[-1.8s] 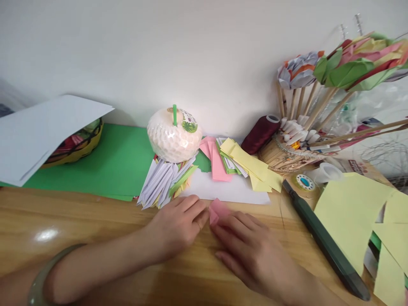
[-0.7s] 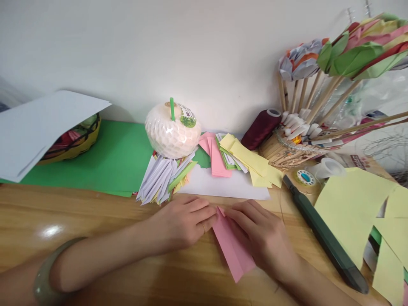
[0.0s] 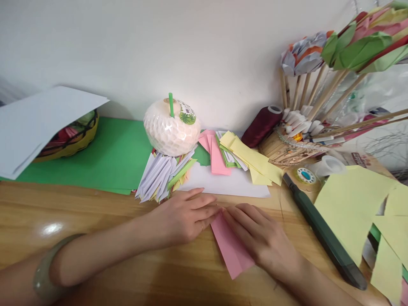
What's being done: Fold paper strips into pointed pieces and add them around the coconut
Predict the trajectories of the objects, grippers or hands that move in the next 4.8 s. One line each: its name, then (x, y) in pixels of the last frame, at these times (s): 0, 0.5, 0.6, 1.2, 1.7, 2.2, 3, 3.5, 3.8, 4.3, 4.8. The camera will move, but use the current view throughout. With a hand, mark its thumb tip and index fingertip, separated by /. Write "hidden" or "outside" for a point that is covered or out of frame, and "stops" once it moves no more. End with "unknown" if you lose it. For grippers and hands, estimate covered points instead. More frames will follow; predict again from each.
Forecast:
pink paper strip folded to points: (230, 245) (230, 245) (230, 245) (232, 242) (231, 212) (228, 210) (226, 207) (225, 207) (226, 208) (232, 230) (229, 238)
left hand: (209, 219)/(219, 215) (210, 219)/(218, 215) (211, 219)/(219, 215) (210, 217)/(216, 216) (211, 226)/(220, 222) (214, 223)/(213, 225) (213, 225)/(216, 221) (212, 228)/(217, 223) (212, 225)/(212, 222) (217, 230)/(214, 217) (217, 217)/(217, 216)
right hand: (235, 223)/(223, 220) (235, 225)/(224, 225) (236, 224)/(223, 222) (253, 221)/(242, 231) (242, 228)/(233, 228) (229, 228)/(228, 234) (230, 218)/(231, 228) (231, 217)/(231, 225) (236, 226)/(225, 228) (232, 216)/(224, 213) (230, 209)/(227, 213)

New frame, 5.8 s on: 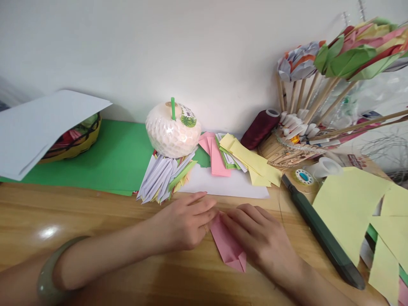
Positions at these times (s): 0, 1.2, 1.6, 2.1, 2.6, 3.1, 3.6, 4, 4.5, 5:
pink paper strip folded to points: (228, 243) (221, 210) (221, 213) (220, 209) stops
left hand: (211, 222)/(214, 220) (207, 226)/(205, 226) (206, 224)/(208, 222) (210, 217)/(206, 221) (207, 212)/(206, 219) (203, 209)/(202, 214) (202, 206)/(201, 213) (201, 206)/(200, 212) (215, 214)/(216, 215) (198, 220)/(205, 218)
right hand: (231, 226)/(221, 220) (248, 223)/(236, 222) (243, 221)/(234, 213) (241, 217)/(235, 222) (240, 213)/(235, 220) (238, 210)/(236, 218) (238, 209)/(236, 218) (239, 209)/(237, 216) (243, 223)/(227, 216) (253, 223)/(233, 220)

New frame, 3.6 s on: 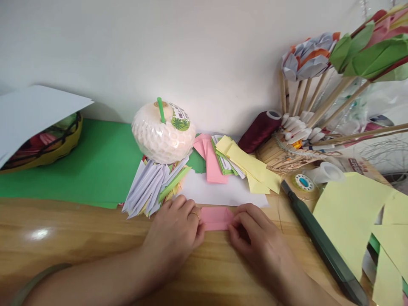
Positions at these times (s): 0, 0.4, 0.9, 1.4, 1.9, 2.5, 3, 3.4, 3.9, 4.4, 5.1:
pink paper strip folded to points: (215, 218) (215, 219) (217, 219) (215, 221) (215, 221) (227, 239) (217, 254) (216, 228) (216, 229) (215, 228) (215, 223)
left hand: (196, 217)/(195, 225) (195, 217)/(193, 223) (210, 229)/(211, 228) (191, 236)/(198, 231) (187, 233)/(194, 231) (208, 242)/(214, 221) (209, 240)/(225, 246) (200, 226)/(205, 223) (200, 232)/(200, 230) (200, 227)/(200, 232) (199, 225)/(199, 230)
right hand: (235, 221)/(233, 231) (236, 220)/(234, 229) (241, 240)/(223, 229) (252, 238)/(230, 234) (263, 222)/(245, 223) (237, 234)/(233, 243) (251, 254)/(233, 246) (242, 241)/(227, 230) (236, 237)/(225, 231) (235, 230)/(229, 235) (235, 226)/(232, 235)

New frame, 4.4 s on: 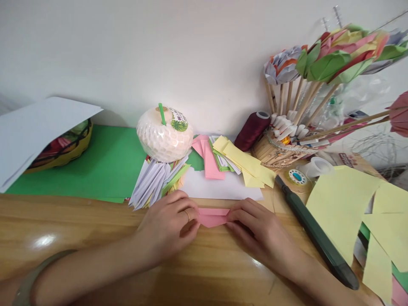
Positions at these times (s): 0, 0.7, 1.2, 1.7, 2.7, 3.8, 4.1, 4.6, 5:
left hand: (199, 216)/(200, 222) (199, 216)/(198, 221) (199, 212)/(198, 221) (198, 211)/(197, 221) (193, 211)/(198, 215) (198, 232)/(211, 218) (194, 233)/(203, 220) (193, 230)/(201, 220) (199, 222)/(199, 223)
right hand: (231, 220)/(226, 224) (231, 216)/(229, 225) (231, 215)/(230, 225) (231, 213)/(230, 223) (233, 211)/(229, 219) (238, 237)/(216, 217) (245, 237)/(223, 216) (263, 228)/(239, 212) (230, 230)/(220, 224)

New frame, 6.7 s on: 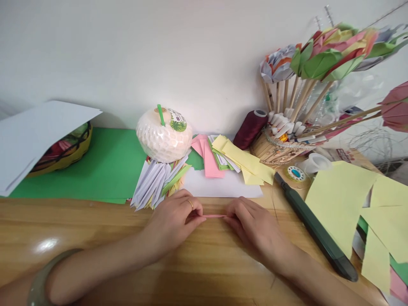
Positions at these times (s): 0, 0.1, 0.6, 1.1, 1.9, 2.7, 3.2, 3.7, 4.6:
pink paper strip folded to points: (214, 216) (217, 218) (209, 235) (216, 228) (222, 213) (172, 180) (164, 180) stops
pink paper strip: hidden hidden hidden hidden hidden (212, 160) (212, 160) (204, 155) (225, 217)
pink paper strip: hidden hidden hidden hidden hidden hidden hidden (203, 155) (223, 209)
left hand: (201, 213)/(198, 217) (204, 213)/(201, 219) (219, 236)/(208, 241) (207, 228)/(209, 229) (200, 222)/(210, 212) (153, 203)/(165, 195) (206, 191)/(214, 182) (204, 174)/(206, 177) (208, 214)/(213, 215)
right hand: (227, 214)/(228, 221) (225, 219)/(223, 221) (220, 236)/(214, 241) (232, 234)/(219, 234) (246, 216)/(233, 215) (254, 203)/(241, 202) (252, 209)/(237, 209) (251, 210)/(237, 212) (246, 223)/(236, 226)

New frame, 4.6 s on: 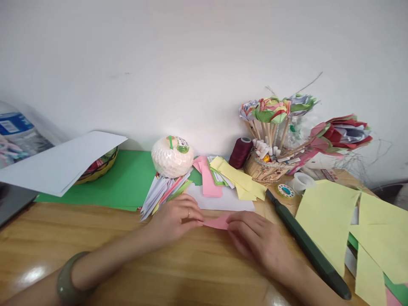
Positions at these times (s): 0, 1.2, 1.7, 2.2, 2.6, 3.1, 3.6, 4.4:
pink paper strip: (217, 222) (213, 236) (211, 227) (211, 228) (212, 226) (211, 225) (217, 226) (219, 224)
pink paper strip: (219, 222) (233, 178) stops
left hand: (203, 219)/(208, 222) (189, 227)/(196, 233) (196, 227)/(198, 234) (190, 225)/(193, 226) (191, 223)/(190, 228) (191, 222)/(191, 228) (205, 230)/(212, 225) (206, 236)/(216, 227)
right hand: (234, 228)/(226, 231) (224, 257)/(222, 227) (229, 228)/(233, 240) (229, 228)/(230, 228) (229, 224)/(235, 234) (229, 223)/(235, 234) (231, 222)/(239, 229) (232, 262)/(214, 239)

